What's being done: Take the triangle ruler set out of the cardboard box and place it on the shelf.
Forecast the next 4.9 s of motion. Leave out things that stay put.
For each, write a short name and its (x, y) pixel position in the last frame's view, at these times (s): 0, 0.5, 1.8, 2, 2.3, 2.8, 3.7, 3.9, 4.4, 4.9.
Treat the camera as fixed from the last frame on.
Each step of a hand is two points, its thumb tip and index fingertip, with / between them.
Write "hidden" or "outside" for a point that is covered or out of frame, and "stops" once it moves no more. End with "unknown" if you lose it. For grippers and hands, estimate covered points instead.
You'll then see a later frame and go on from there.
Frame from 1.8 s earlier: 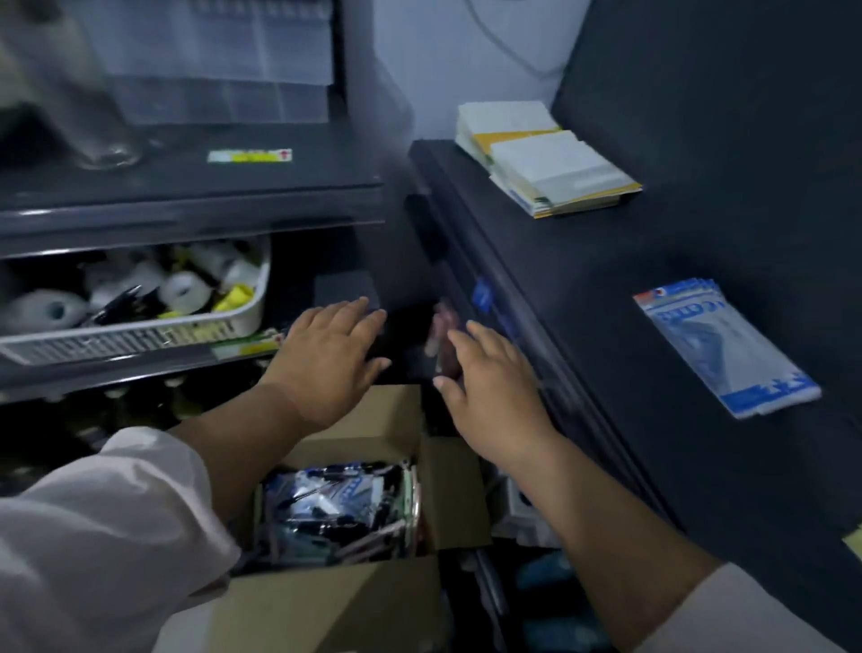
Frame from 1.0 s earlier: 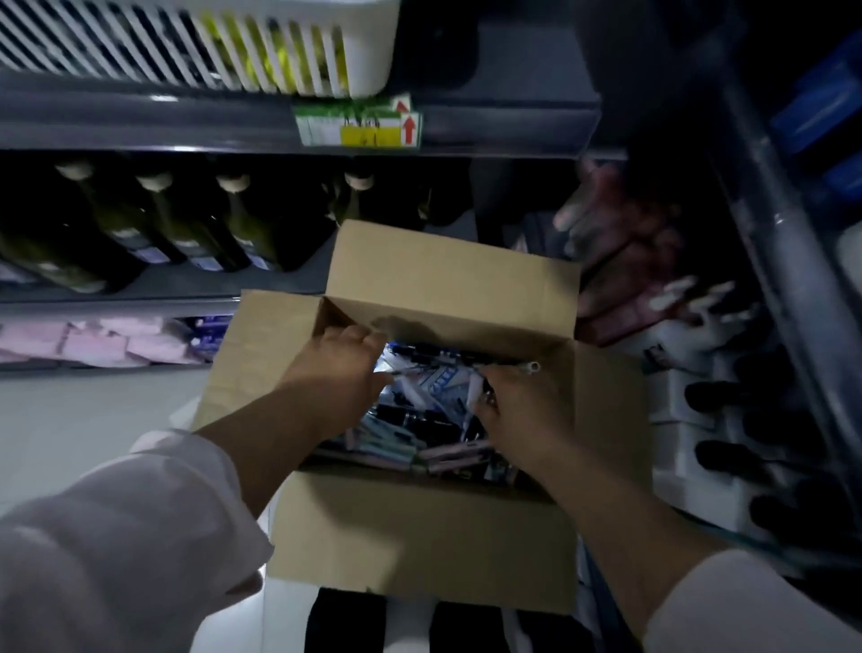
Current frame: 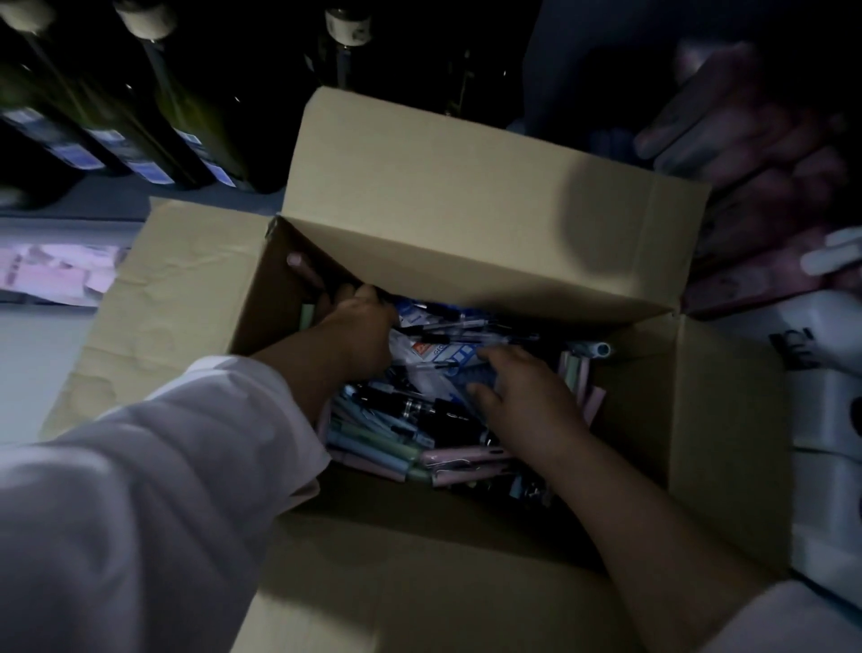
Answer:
left hand: (389, 347)/(396, 320) (391, 356)/(399, 346) unknown
right hand: (470, 377)/(476, 342) (479, 381)/(477, 351) (827, 345)/outside unknown

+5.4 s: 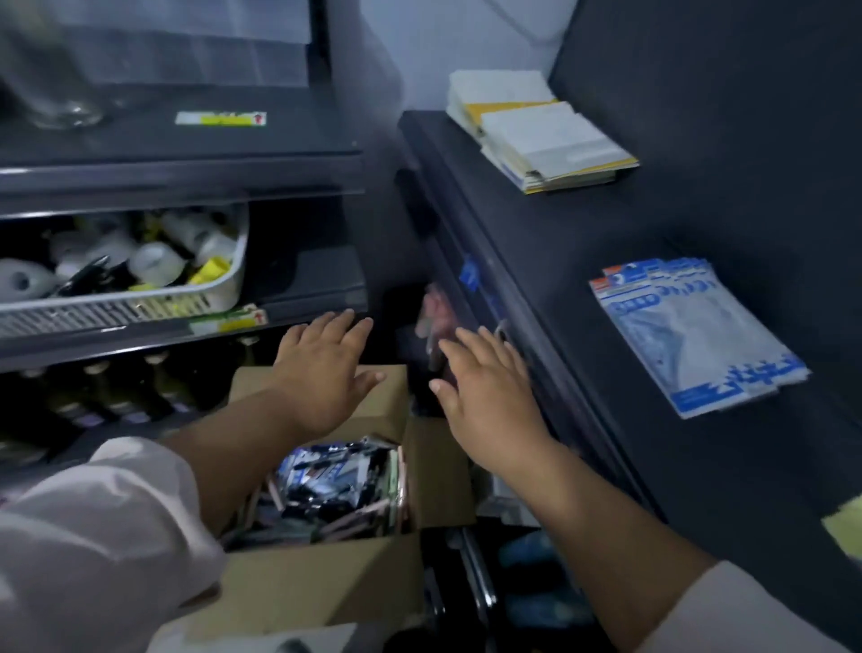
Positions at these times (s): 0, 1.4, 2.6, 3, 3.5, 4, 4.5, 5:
bunch of blue-and-white triangle ruler packs: (330, 474) (328, 477) (323, 474) (296, 455) (308, 446) (351, 442) (374, 325) (575, 261)
left hand: (386, 364)/(371, 306) (316, 485)/(286, 457) (309, 465)/(302, 453) (269, 448)/(269, 436) (277, 446)/(282, 439) (301, 459)/(280, 429) (375, 334)/(378, 339) (575, 274)/(576, 270)
right hand: (433, 372)/(440, 328) (341, 479)/(343, 456) (355, 468)/(356, 450) (345, 457)/(355, 441) (324, 459)/(325, 449) (382, 451)/(378, 436) (402, 356)/(401, 335) (596, 333)/(603, 303)

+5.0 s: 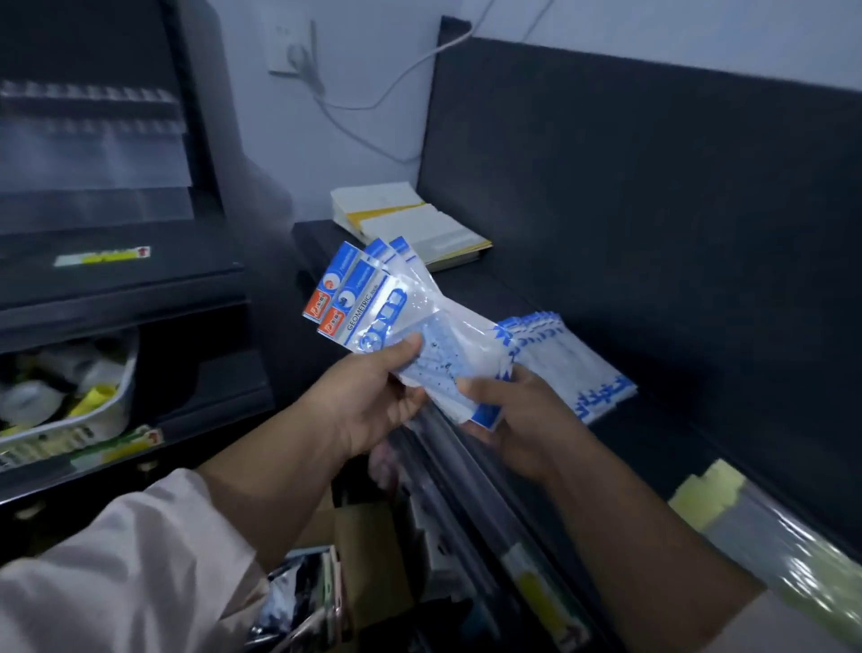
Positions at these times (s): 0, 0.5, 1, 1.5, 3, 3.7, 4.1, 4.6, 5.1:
bunch of blue-and-white triangle ruler packs: (418, 334) (553, 441) (552, 436) (550, 426) (513, 390) (485, 388) stops
left hand: (424, 343)/(426, 340) (516, 433)/(509, 376) (486, 410)/(498, 390) (482, 404)/(493, 399) (528, 406)/(506, 365) (318, 417)/(306, 373) (152, 529)/(145, 483) (201, 571)/(187, 549) (238, 586)/(227, 579)
right hand: (452, 387)/(455, 362) (591, 482)/(609, 448) (602, 478)/(617, 448) (609, 467)/(603, 446) (551, 420)/(550, 395) (361, 453)/(367, 416) (237, 527)/(248, 481) (257, 573)/(269, 541) (281, 589)/(285, 564)

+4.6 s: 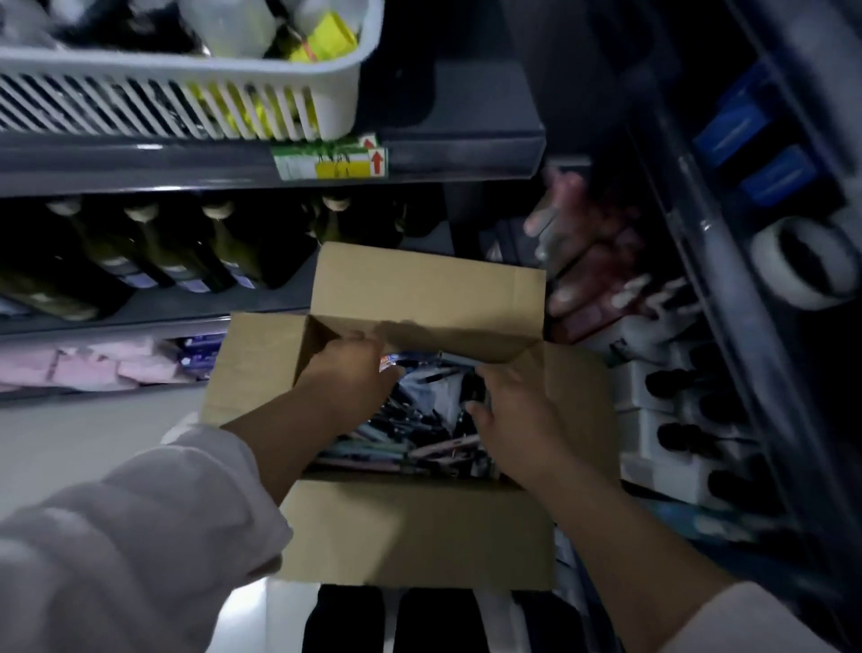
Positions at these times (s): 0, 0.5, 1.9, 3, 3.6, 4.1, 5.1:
bunch of blue-and-white triangle ruler packs: (434, 393) (434, 393) (443, 383) (398, 314) outside outside outside
left hand: (401, 362)/(380, 326) (406, 374)/(391, 360) (441, 399)/(438, 383) (385, 314)/(377, 287) (859, 153)/(796, 119) outside outside
right hand: (468, 393)/(477, 357) (457, 400)/(459, 375) (463, 396)/(468, 374) (443, 366)/(461, 343) outside outside outside

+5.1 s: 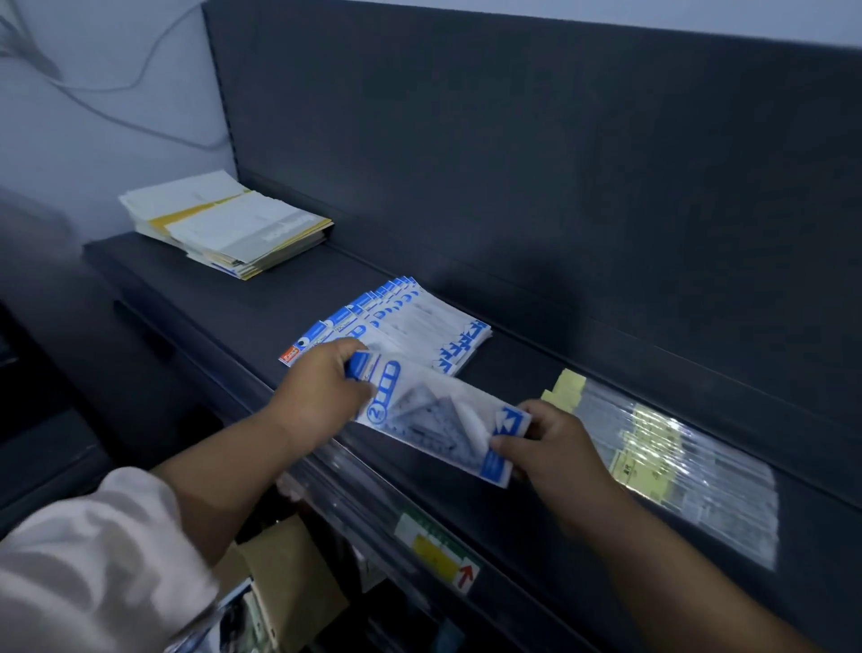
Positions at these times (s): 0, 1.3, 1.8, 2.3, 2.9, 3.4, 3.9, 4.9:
bunch of blue-and-white triangle ruler packs: (438, 415) (343, 394) (342, 384) (343, 396) stops
left hand: (370, 391)/(371, 381) (367, 411)/(348, 360) (287, 413)/(259, 353) (27, 579)/outside outside outside outside outside
right hand: (491, 442)/(499, 439) (393, 396)/(389, 376) (326, 412)/(335, 393) (133, 547)/(142, 490) outside/(131, 645) outside/(213, 630) outside outside

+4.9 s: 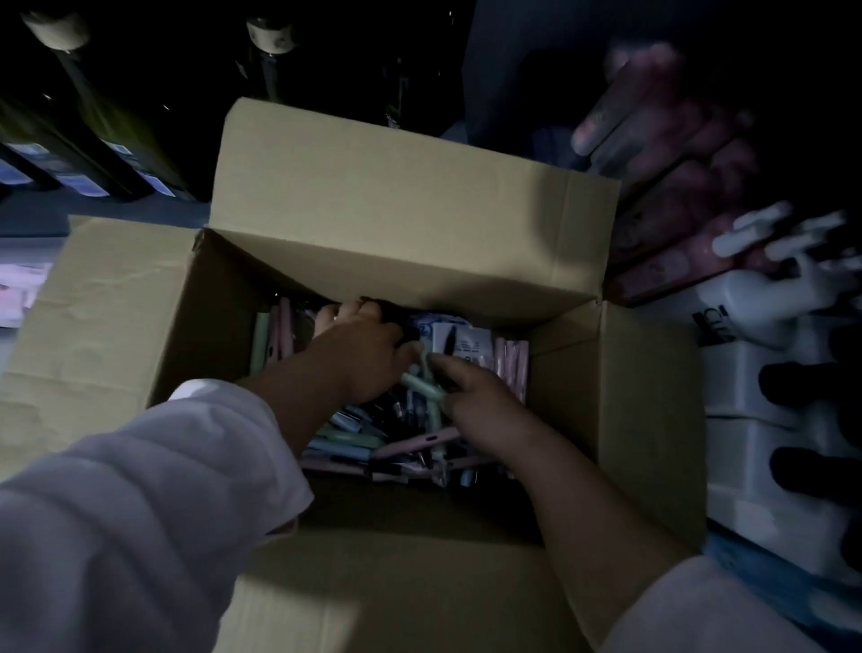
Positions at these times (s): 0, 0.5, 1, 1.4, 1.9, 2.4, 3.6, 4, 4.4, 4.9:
left hand: (415, 339)/(401, 332) (402, 336)/(396, 337) (444, 339)/(429, 335) (433, 349)/(429, 349) (449, 346)/(445, 337) (431, 333)/(440, 316) unknown
right hand: (448, 396)/(425, 346) (493, 358)/(492, 337) (483, 377)/(485, 369) (485, 367)/(480, 342) (465, 384)/(450, 335) (469, 382)/(455, 334) unknown

